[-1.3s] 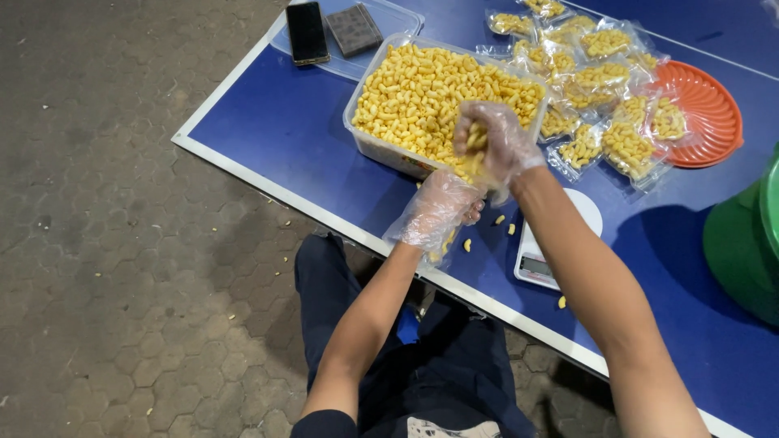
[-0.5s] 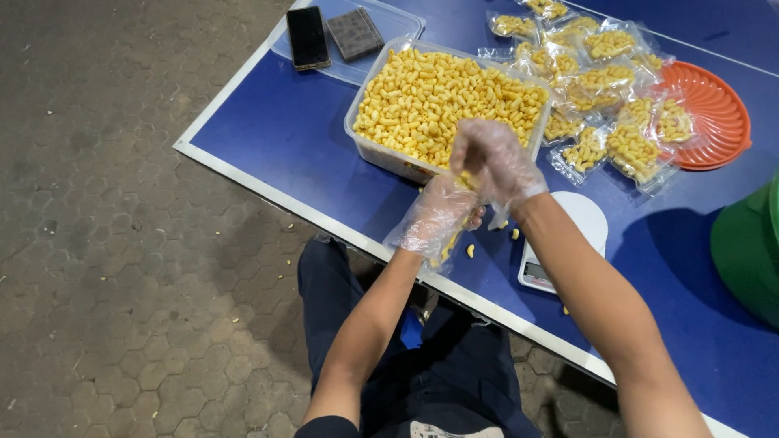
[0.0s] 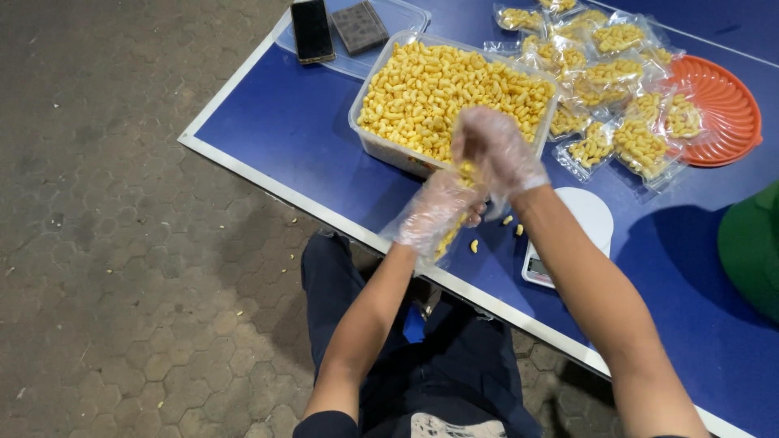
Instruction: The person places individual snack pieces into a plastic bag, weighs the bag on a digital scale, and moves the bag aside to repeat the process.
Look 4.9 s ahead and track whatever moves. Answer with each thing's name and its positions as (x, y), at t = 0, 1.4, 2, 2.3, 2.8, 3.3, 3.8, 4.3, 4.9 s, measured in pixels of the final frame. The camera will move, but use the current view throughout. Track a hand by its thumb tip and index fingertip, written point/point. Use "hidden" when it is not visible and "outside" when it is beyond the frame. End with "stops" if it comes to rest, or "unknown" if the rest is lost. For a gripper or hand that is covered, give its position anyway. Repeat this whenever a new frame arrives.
clear zip bag of yellow snacks: (454, 223) (494, 196) (502, 174) (504, 171) (512, 165) (503, 178) (425, 281) (407, 343) (415, 336)
small bunch of stray yellow snack pieces: (497, 230) (497, 230) (497, 230) (497, 230) (497, 230) (497, 230) (497, 230) (497, 230) (482, 202)
left hand: (486, 192)/(483, 190) (486, 175)/(484, 191) (486, 153)/(490, 166) (487, 153)/(490, 170) (490, 142)/(483, 139) (486, 160)/(483, 161) (433, 280)/(424, 259) (410, 336)/(405, 321) (420, 332)/(416, 317)
right hand: (460, 121)/(458, 138) (502, 171)/(504, 202) (521, 144)/(517, 175) (517, 145)/(514, 174) (541, 147)/(533, 157) (529, 155)/(523, 173) (536, 276)/(536, 267) (494, 298)/(507, 278) (504, 223)/(547, 196)

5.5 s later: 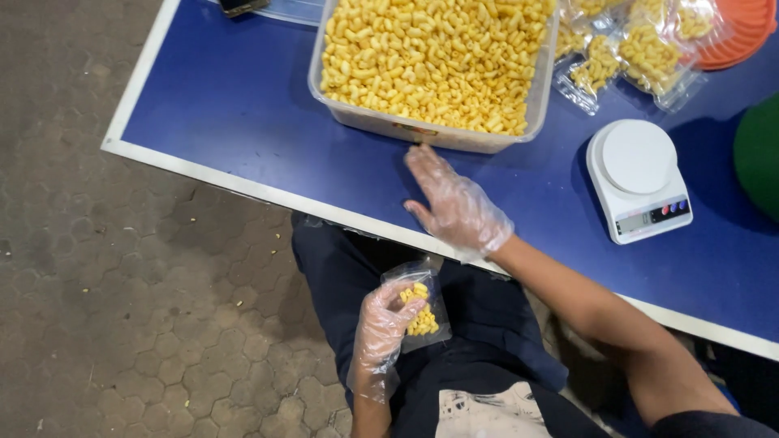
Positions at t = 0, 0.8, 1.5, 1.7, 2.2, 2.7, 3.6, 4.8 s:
clear zip bag of yellow snacks: (417, 308) (417, 308) (417, 310) (422, 309) (415, 319) (424, 318) (493, 283) (499, 309)
white digital scale: (639, 180) (639, 180) (639, 180) (639, 180) (639, 180) (636, 200) (580, 230) (580, 230)
small bunch of stray yellow snack pieces: (436, 185) (453, 182) (478, 197) (468, 206) (510, 143) hidden hidden hidden
left hand: (425, 304)/(418, 289) (424, 304)/(418, 290) (425, 303)/(420, 288) (428, 301)/(424, 286) (423, 313)/(418, 298) (431, 311)/(428, 297) (486, 265)/(500, 259) (496, 267)/(494, 271)
right hand: (406, 202)/(407, 156) (426, 188)/(462, 194) (466, 204)/(464, 179) (458, 214)/(452, 210) (510, 148)/(507, 140) (584, 211)/(672, 159) (516, 264)/(514, 277) (504, 265)/(507, 282)

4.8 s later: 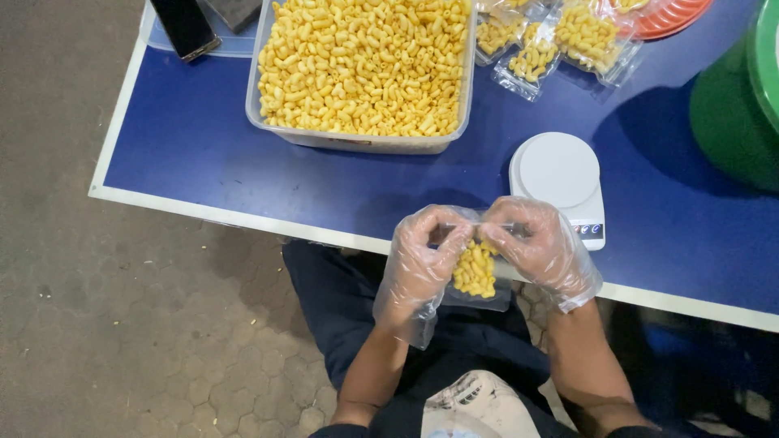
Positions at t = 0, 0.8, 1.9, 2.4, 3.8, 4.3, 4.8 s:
clear zip bag of yellow snacks: (476, 265) (460, 269) (434, 226) (437, 218) (516, 209) (567, 178) (570, 123)
left hand: (468, 225)/(467, 229) (454, 223)/(453, 237) (458, 230)/(443, 213) (457, 220)/(445, 212) (486, 232)/(470, 217) (509, 191)/(497, 184) (461, 162)/(443, 131)
right hand: (475, 222)/(483, 239) (487, 231)/(485, 252) (454, 219)/(462, 201) (453, 236)/(457, 227) (491, 234)/(508, 215) (579, 195)/(582, 198) (681, 177)/(704, 142)

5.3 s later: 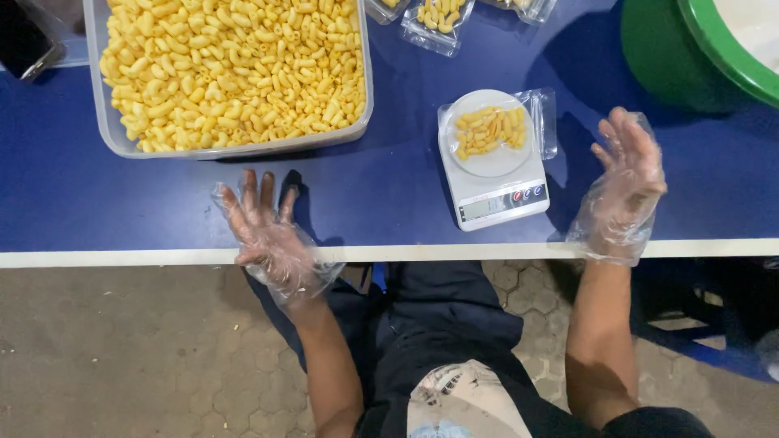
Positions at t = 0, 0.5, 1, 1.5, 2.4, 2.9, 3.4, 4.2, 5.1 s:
clear zip bag of yellow snacks: (493, 129) (493, 129) (493, 129) outside outside stops
empty clear plastic bag: hidden hidden hidden hidden hidden hidden outside outside (254, 174)
left hand: (238, 262)/(223, 187) (249, 254)/(232, 193) (348, 199)/(334, 241) (331, 185)/(316, 224) (330, 168)/(316, 203) (332, 169)/(318, 206) (334, 167)/(315, 204) (335, 164)/(313, 202) (303, 187)/(221, 104)
right hand: (666, 188)/(631, 122) (632, 184)/(612, 127) (554, 132)/(555, 126) outside outside outside outside outside (266, 230)/(256, 210)

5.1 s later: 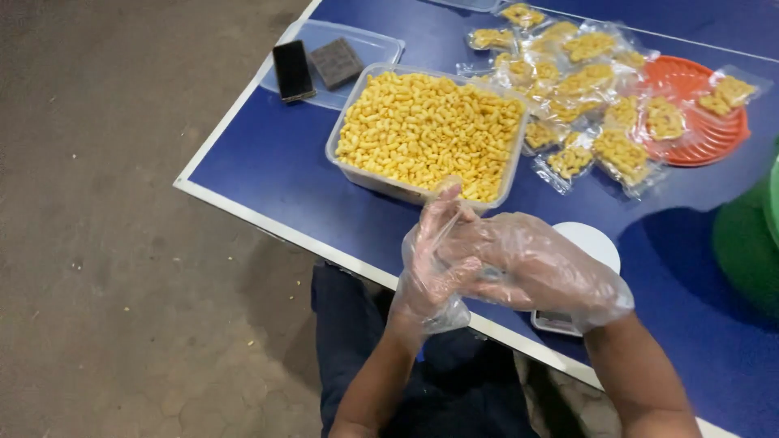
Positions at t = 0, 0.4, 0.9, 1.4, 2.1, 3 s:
empty clear plastic bag: (460, 241) (450, 242) (459, 253) (459, 257) (435, 260) (403, 314)
left hand: (486, 265)/(456, 190) (467, 261)/(464, 206) (473, 264)/(480, 214) (473, 261)/(480, 216) (460, 270)/(455, 246) (396, 308)/(388, 304)
right hand: (457, 283)/(450, 265) (466, 261)/(448, 235) (482, 267)/(472, 264) (466, 274)/(456, 268) (442, 288)/(427, 274) (389, 304)/(367, 319)

